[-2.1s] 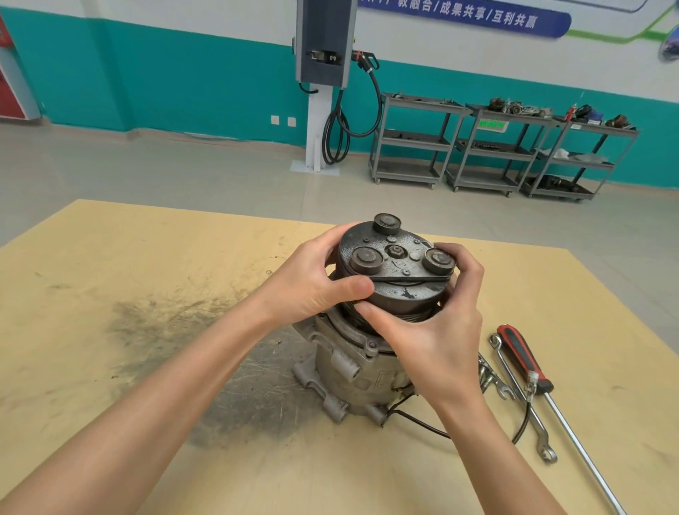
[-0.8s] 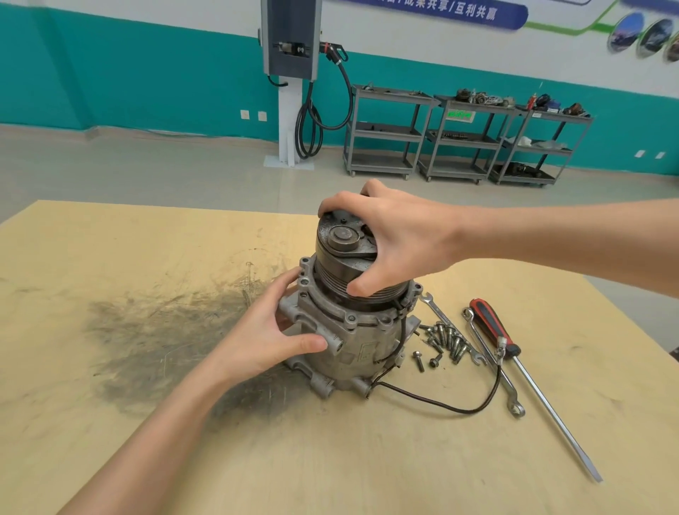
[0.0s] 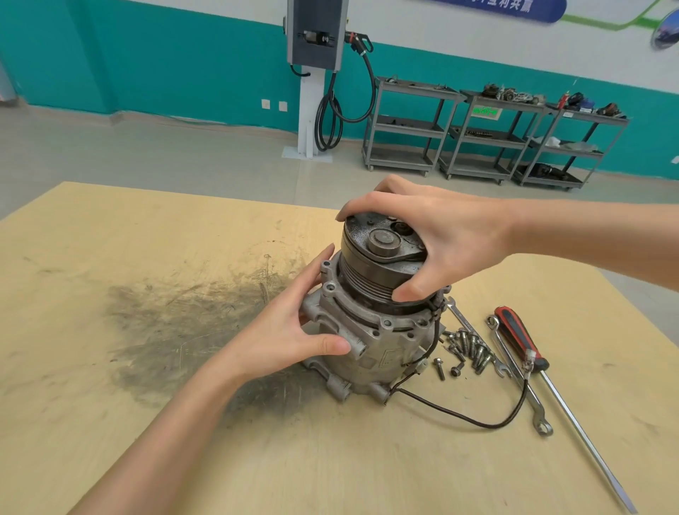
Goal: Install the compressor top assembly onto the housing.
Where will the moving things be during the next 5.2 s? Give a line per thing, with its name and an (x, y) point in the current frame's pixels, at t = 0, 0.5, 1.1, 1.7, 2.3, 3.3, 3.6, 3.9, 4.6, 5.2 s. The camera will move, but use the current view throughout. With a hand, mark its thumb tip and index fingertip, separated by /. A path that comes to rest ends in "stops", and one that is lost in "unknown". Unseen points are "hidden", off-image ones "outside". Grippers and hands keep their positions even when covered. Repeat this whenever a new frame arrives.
compressor top assembly with dark pulley: (386, 262) (383, 261) (384, 260) (385, 260) (395, 262) (395, 256) (395, 258) (396, 258) (405, 262) (404, 261)
left hand: (361, 343)/(340, 245) (371, 310)/(350, 215) (411, 320)/(377, 211) (412, 313)/(373, 217) (394, 313)/(367, 207) (403, 281)/(376, 220) (415, 265)/(376, 215) (414, 263)/(379, 216) (423, 268)/(385, 212) (422, 276)/(383, 218)
right hand: (389, 295)/(335, 214) (385, 294)/(336, 210) (378, 298)/(340, 208) (383, 299)/(338, 206) (414, 194)/(392, 161) (402, 290)/(399, 219) (394, 281)/(405, 216) (396, 283)/(406, 218) (407, 282)/(415, 217) (413, 277)/(405, 219)

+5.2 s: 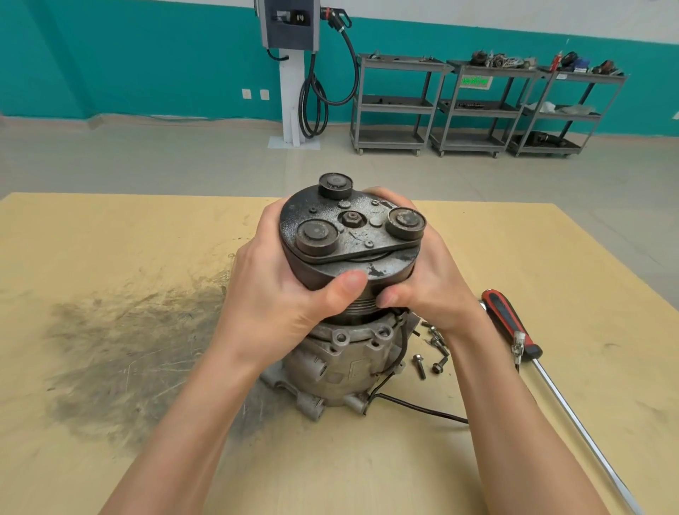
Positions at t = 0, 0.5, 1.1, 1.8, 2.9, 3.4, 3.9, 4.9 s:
left hand: (364, 271)/(323, 204) (358, 265)/(326, 198) (354, 261)/(326, 201) (349, 261)/(325, 200) (351, 262)/(323, 201) (352, 264)/(322, 203) (347, 267)/(320, 202) (293, 311)/(291, 261)

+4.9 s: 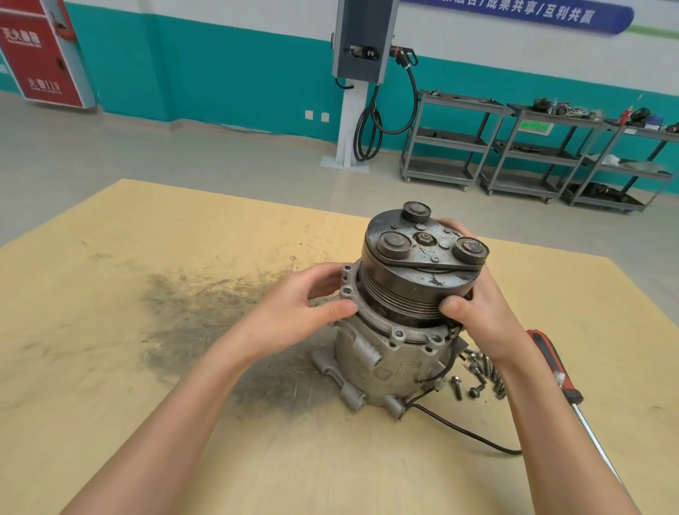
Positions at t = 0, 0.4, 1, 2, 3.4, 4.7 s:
left hand: (365, 309)/(360, 268) (354, 308)/(353, 262) (350, 305)/(349, 262) (306, 250)/(320, 225) (356, 266)/(328, 225) (425, 351)/(359, 221)
right hand: (426, 280)/(422, 229) (429, 286)/(423, 224) (468, 286)/(434, 272) (528, 339)/(515, 300) (402, 263)/(382, 214) (480, 246)/(417, 253)

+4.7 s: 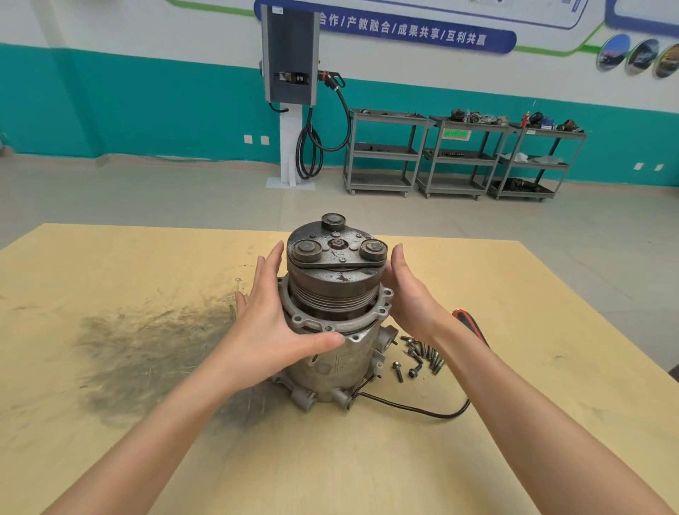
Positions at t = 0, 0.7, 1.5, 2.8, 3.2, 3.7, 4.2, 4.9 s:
compressor top assembly with dark pulley: (336, 272) (336, 270) (336, 271) (319, 272) stops
silver compressor housing with black cable: (332, 365) (332, 365) (328, 360) (314, 364) (313, 367) (312, 368) (311, 363) (313, 362)
left hand: (347, 337)/(285, 235) (275, 267)/(293, 259) (294, 252)/(321, 268) (261, 293)/(295, 292) (274, 294)/(280, 251) (300, 345)/(257, 247) (297, 318)/(266, 243) (320, 278)/(309, 228)
right hand: (391, 244)/(342, 257) (429, 344)/(420, 305) (365, 396)/(389, 332) (382, 333)/(376, 307) outside/(363, 499) (385, 356)/(384, 326) (304, 295)/(332, 194) (318, 252)/(326, 193)

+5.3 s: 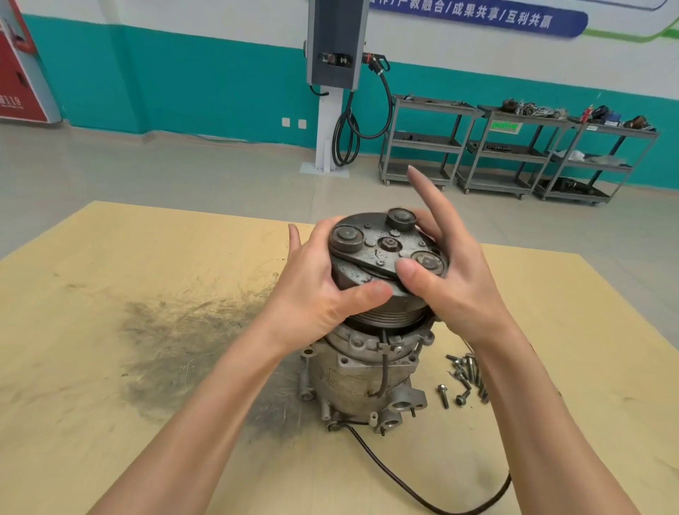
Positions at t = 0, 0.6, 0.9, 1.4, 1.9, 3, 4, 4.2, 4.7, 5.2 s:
compressor top assembly with dark pulley: (386, 277) (379, 292) stops
left hand: (399, 281)/(372, 223) (386, 280)/(380, 238) (392, 287)/(378, 241) (391, 291)/(363, 241) (400, 288)/(366, 232) (390, 271)/(373, 239) (392, 280)/(372, 239) (394, 285)/(370, 240) (395, 282)/(369, 241) (391, 283)/(363, 243)
right hand: (393, 254)/(410, 175) (379, 272)/(413, 195) (372, 273)/(418, 196) (378, 268)/(416, 189) (388, 262)/(425, 178) (379, 257)/(423, 172) (387, 268)/(426, 192) (390, 267)/(425, 193) (390, 267)/(417, 195) (390, 270)/(416, 197)

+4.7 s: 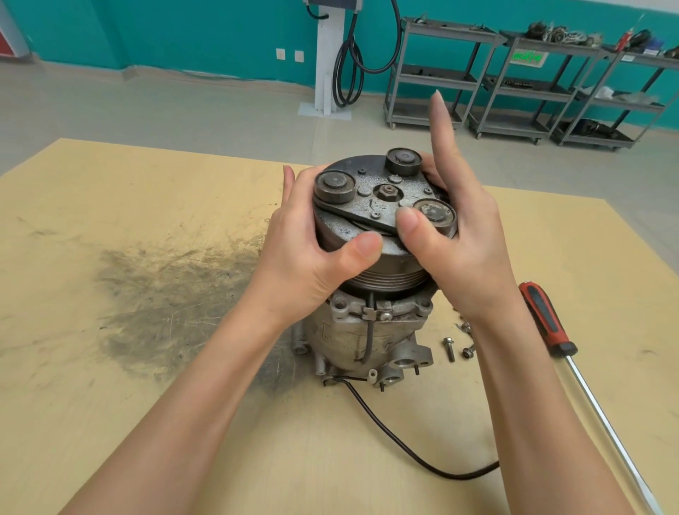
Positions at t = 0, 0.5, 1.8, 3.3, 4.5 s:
left hand: (407, 212)/(371, 168) (401, 213)/(364, 173) (406, 228)/(360, 168) (325, 286)/(304, 218) (328, 284)/(311, 217)
right hand: (398, 200)/(435, 106) (397, 203)/(434, 109) (394, 201)/(435, 99) (429, 256)/(410, 223) (424, 254)/(420, 229)

